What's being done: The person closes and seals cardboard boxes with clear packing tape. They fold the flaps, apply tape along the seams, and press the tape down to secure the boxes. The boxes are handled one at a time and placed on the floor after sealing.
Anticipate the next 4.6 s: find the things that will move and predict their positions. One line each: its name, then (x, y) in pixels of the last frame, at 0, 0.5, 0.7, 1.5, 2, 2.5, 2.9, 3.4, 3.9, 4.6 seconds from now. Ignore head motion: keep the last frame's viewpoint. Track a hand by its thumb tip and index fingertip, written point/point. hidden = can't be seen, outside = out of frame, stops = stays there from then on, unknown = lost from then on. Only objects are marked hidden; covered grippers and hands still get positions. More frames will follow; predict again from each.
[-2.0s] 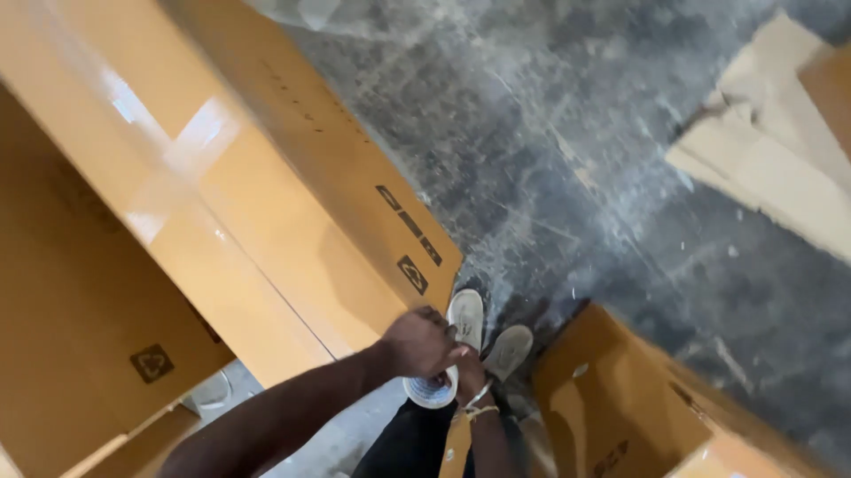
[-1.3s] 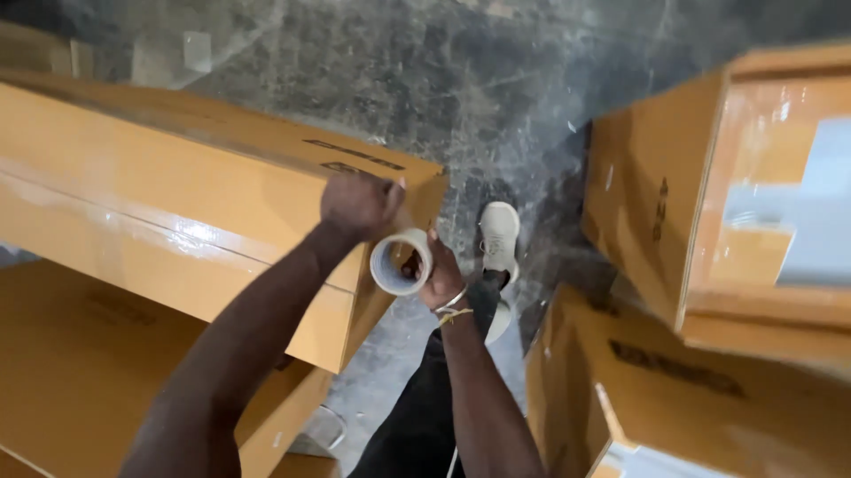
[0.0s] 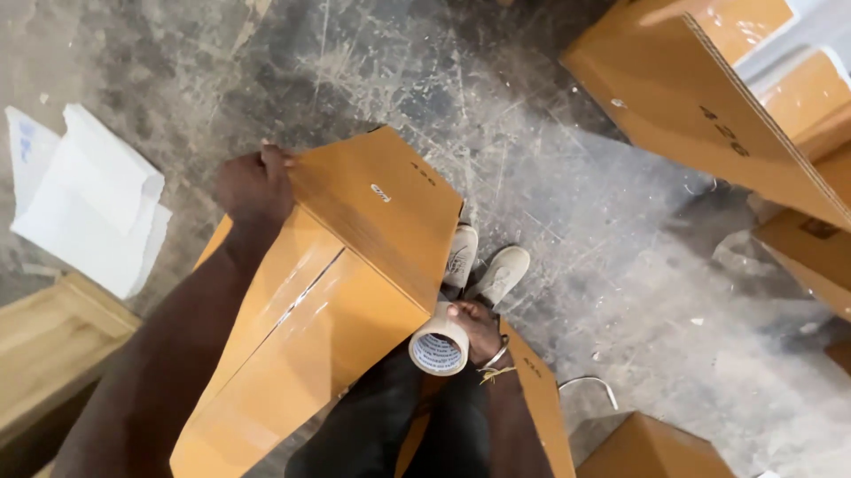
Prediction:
roll of clear packing tape: (439, 345) (432, 341) (433, 342) (430, 317) (449, 321) (438, 325) (378, 380) (323, 443) outside outside
long taped cardboard box: (326, 305) (326, 305) (326, 305) (269, 276) (268, 283) (268, 289) (267, 295) (247, 350) (234, 373) (218, 396)
left hand: (271, 143)/(291, 160) (402, 282)/(385, 264) (461, 335)/(443, 297) (159, 274)/(157, 273) unknown
right hand: (454, 310)/(443, 312) (442, 303)/(434, 309) (445, 306)/(435, 306) (463, 298)/(451, 303) (470, 303)/(453, 310) (469, 330)/(437, 326) (420, 390)/(391, 380) (361, 448)/(341, 446) outside outside

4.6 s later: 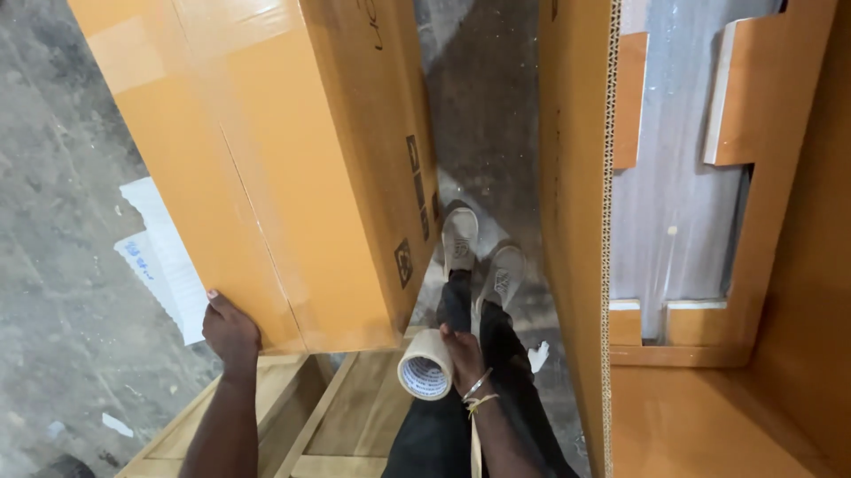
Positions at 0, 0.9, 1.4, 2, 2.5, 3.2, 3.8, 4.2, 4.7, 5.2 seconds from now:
roll of clear packing tape: (427, 368) (385, 369) (385, 372) (395, 347) (389, 317) (422, 286) (368, 305) (356, 317) (330, 322) (249, 285)
long taped cardboard box: (273, 153) (273, 152) (277, 153) (277, 131) (242, 45) outside stops
left hand: (212, 286)/(230, 292) (225, 291)/(196, 296) (229, 292)/(209, 288) (234, 276)/(214, 274) (222, 252)/(217, 251) (472, 306)/(475, 272) (442, 325)/(461, 274) (414, 325)/(472, 293) (415, 317)/(463, 292) (395, 286)/(441, 279)
right hand: (444, 326)/(435, 338) (398, 322)/(391, 338) (401, 327)/(390, 340) (408, 316)/(402, 319) (400, 267)/(393, 283) (463, 270)/(441, 264) (400, 309)/(397, 291) (378, 323)/(372, 304) (358, 331)/(353, 314) (288, 291)/(281, 280)

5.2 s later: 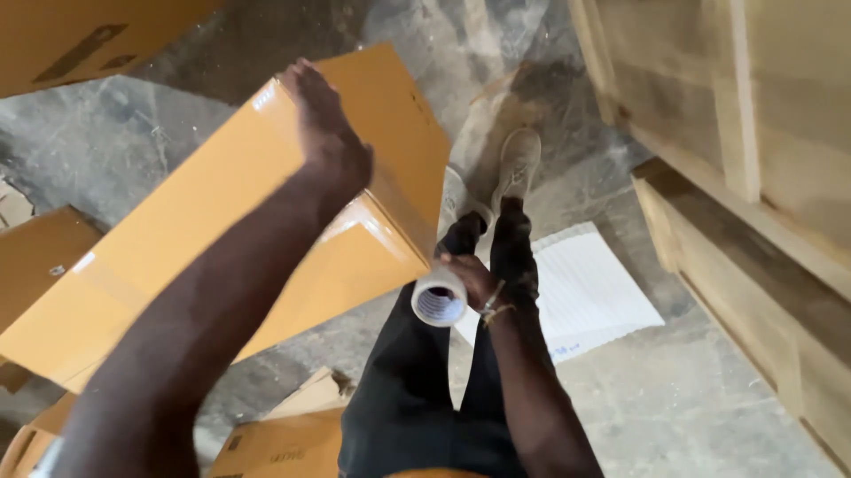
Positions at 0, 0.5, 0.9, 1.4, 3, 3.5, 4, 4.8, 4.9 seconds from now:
roll of clear packing tape: (439, 297) (438, 325) (477, 335) (509, 263) hidden hidden hidden (22, 422) (13, 417)
left hand: (371, 151)/(343, 95) (464, 278)/(460, 265) (475, 265)/(474, 252) (440, 315)/(428, 291) (9, 318)/(35, 321) (70, 281)/(84, 278) outside/(14, 341) (86, 412)/(110, 380) (5, 418)/(26, 381)
right hand: (449, 259)/(437, 267) (450, 287)/(497, 222) (481, 310)/(480, 280) (509, 264)/(507, 247) unknown

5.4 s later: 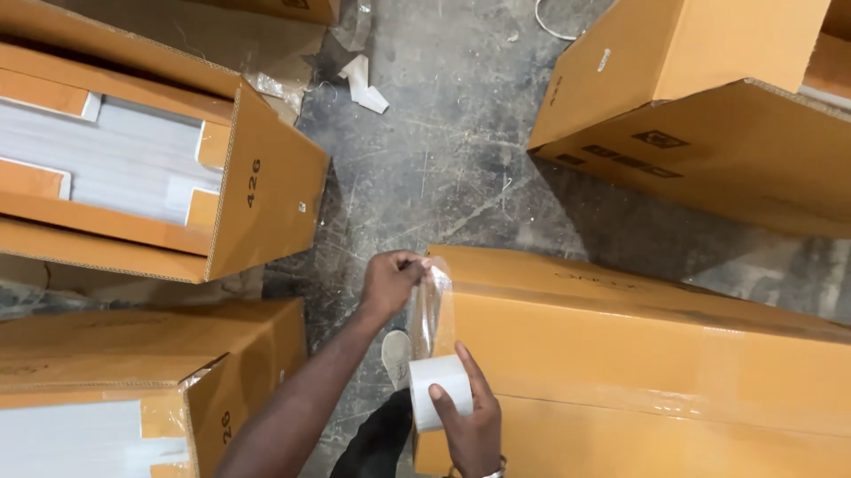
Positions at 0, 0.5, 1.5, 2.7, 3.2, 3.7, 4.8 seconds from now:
roll of clear packing tape: (440, 392) (440, 379) outside (395, 463) (472, 477) outside outside
long taped cardboard box: (638, 372) (638, 372) (638, 372) (638, 372) (638, 372) (638, 372) (660, 361)
left hand: (429, 264)/(430, 265) (444, 276)/(426, 238) (441, 292)/(432, 307) (431, 462)/(428, 455) (429, 436)/(431, 429) (493, 393)/(467, 349) (407, 436)/(421, 415)
right hand: (435, 384)/(464, 344) (438, 368)/(452, 343) (413, 476)/outside (439, 416)/(453, 403) unknown

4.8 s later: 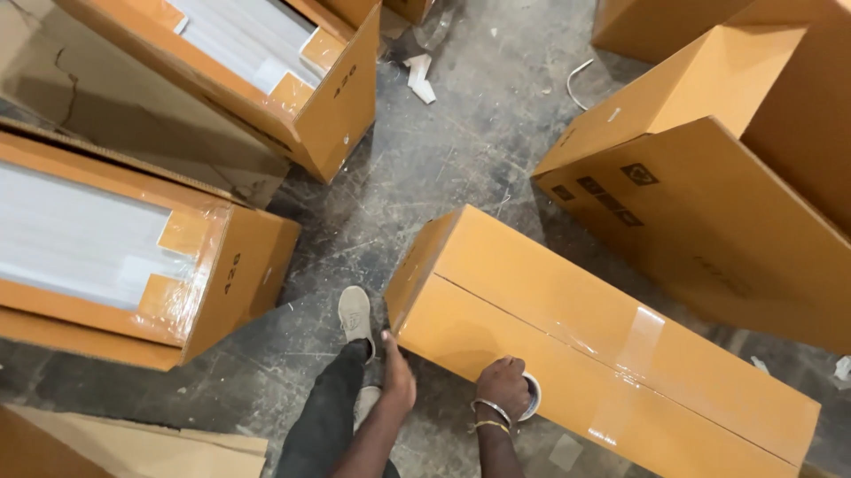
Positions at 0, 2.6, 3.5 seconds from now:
roll of clear packing tape: (523, 396) (619, 177) (805, 284)
long taped cardboard box: (598, 352) (613, 420) (613, 420)
open cardboard box with wrapped panels: (711, 193) (711, 193) (732, 211)
left hand: (391, 335)/(399, 334) (531, 23)/(508, 36) (677, 156)/(665, 129)
right hand: (510, 354)/(512, 366) (639, 171)/(629, 171) (826, 278)/(805, 276)

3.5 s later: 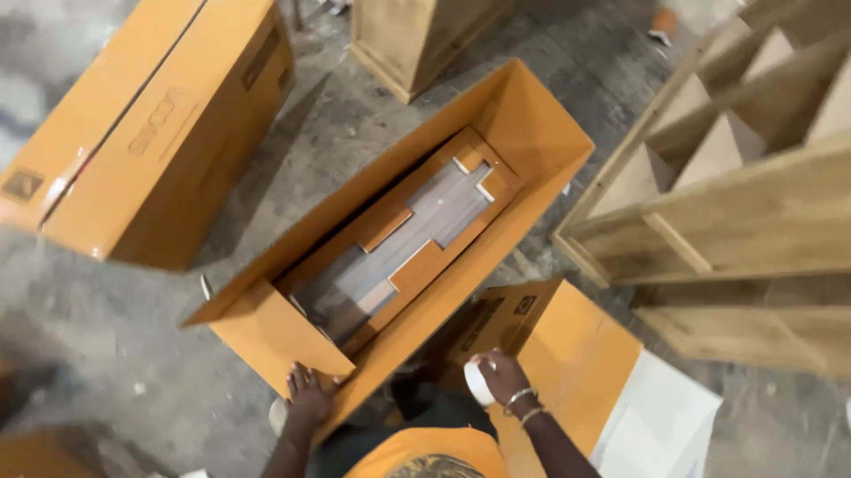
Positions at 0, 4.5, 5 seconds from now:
roll of clear packing tape: (481, 381) (494, 116) (502, 174)
left hand: (343, 385)/(312, 370) (376, 288)/(357, 305) (367, 301)/(355, 306)
right hand: (480, 362)/(474, 361) (484, 117)/(481, 118) (478, 172)/(483, 168)

